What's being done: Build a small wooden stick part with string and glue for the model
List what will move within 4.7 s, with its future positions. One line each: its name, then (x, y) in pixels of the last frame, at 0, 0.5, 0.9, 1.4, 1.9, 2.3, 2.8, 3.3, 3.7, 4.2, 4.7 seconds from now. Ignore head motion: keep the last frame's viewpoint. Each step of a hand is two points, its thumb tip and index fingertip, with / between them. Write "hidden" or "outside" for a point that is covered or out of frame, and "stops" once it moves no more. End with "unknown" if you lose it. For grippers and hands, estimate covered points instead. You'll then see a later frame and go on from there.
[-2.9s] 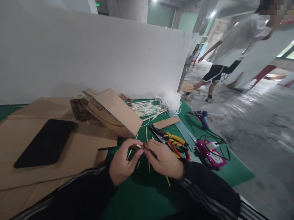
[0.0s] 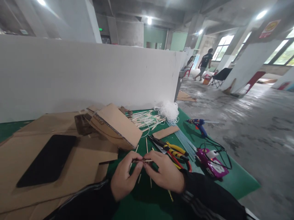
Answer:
short wooden stick with small cardboard hub: (143, 161) (143, 160) (143, 162) (143, 161) (143, 162) (143, 162) (142, 162) (143, 163) (144, 161) (146, 157) (146, 156)
left hand: (140, 163)/(142, 161) (139, 161)/(142, 161) (139, 162)/(141, 162) (139, 162)/(140, 163) (139, 163)/(141, 160) (139, 164)/(140, 159) (138, 164)/(140, 159) (139, 164)/(141, 160) (138, 163)/(141, 158) (136, 160)/(138, 157) (134, 157)/(135, 155)
right hand: (146, 165)/(143, 163) (146, 165)/(143, 161) (146, 166)/(143, 163) (146, 166)/(143, 163) (146, 166)/(143, 163) (146, 167)/(141, 163) (145, 167)/(140, 163) (145, 166)/(144, 167) (147, 166)/(142, 162) (148, 163)/(144, 156) (150, 160)/(148, 156)

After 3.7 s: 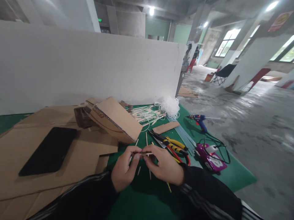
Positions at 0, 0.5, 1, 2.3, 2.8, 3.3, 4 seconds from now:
left hand: (137, 155)/(140, 151) (136, 153)/(138, 150) (134, 150)/(135, 148) (139, 155)/(141, 151) (139, 155)/(142, 152) (138, 154)/(140, 153) (140, 158)/(142, 150)
right hand: (146, 159)/(142, 155) (147, 156)/(143, 149) (149, 153)/(148, 150) (148, 155)/(145, 157) (147, 157)/(147, 161) (147, 156)/(148, 162) (147, 157)/(146, 160)

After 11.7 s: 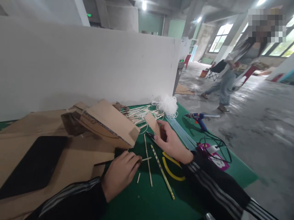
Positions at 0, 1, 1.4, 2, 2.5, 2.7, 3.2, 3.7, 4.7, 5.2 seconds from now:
short wooden stick with small cardboard hub: (142, 159) (128, 153) (124, 158) (129, 159) (133, 159) (135, 162) (133, 163) hidden hidden hidden
notched cardboard strip: (155, 126) (143, 153) (138, 162) (137, 160) (154, 151) (153, 149) (152, 143) (147, 147) stops
left hand: (138, 164)/(142, 161) (128, 157)/(130, 153) (127, 158)/(131, 158) (129, 159)/(131, 163) (135, 163)/(138, 163) (136, 165)/(138, 168) (135, 164)/(133, 171) (135, 167)/(136, 173) (132, 163)/(131, 175) (128, 161)/(131, 175)
right hand: (156, 136)/(157, 123) (147, 166)/(140, 142) (145, 172)/(137, 153) (142, 169)/(139, 159) (155, 139)/(154, 135) (157, 138)/(155, 138) (158, 135)/(155, 133) (154, 140)/(151, 138) (152, 141)/(149, 142) (153, 140)/(152, 145)

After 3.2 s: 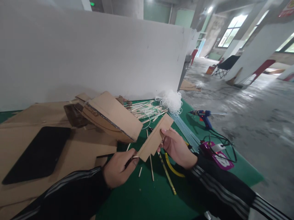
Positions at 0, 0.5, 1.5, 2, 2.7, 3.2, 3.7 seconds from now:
short wooden stick with small cardboard hub: (135, 157) hidden hidden hidden hidden (129, 174) (129, 174)
notched cardboard strip: (155, 138) (150, 142) (148, 141) (149, 141) (148, 140) (144, 136) (143, 135)
yellow and black pliers: (181, 142) (181, 142) (181, 142) (181, 142) (172, 141) (171, 142) (175, 133)
left hand: (137, 158)/(136, 164) (138, 161)/(138, 167) (135, 157)/(134, 169) (131, 155)/(133, 168) (131, 154)/(131, 168) (130, 151)/(138, 160) (131, 152)/(140, 158)
right hand: (162, 130)/(159, 128) (158, 135)/(154, 133) (156, 136)/(152, 137) (156, 135)/(155, 140) (175, 148)/(174, 143) (172, 146)/(174, 144) (177, 136)/(177, 134)

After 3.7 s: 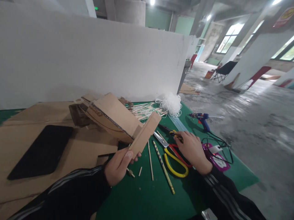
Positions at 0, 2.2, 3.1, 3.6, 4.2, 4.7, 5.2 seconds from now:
notched cardboard strip: (144, 136) (152, 133) (153, 134) (152, 133) (153, 132) (153, 133) (148, 141)
scissors with yellow and red handles: (171, 153) (162, 180) (161, 182) (160, 180) (160, 179) (161, 180) (163, 170)
left hand: (133, 151)/(141, 157) (131, 159)/(135, 176) (131, 157)/(135, 173) (131, 155)/(133, 171) (132, 155)/(135, 170) (131, 156)/(135, 170) (133, 154)/(134, 171)
right hand: (176, 137)/(177, 135) (158, 202)/(149, 182) (154, 196)/(150, 178) (154, 195)/(152, 183) (148, 191)/(157, 184) (152, 182)/(161, 185) (154, 174)/(164, 179)

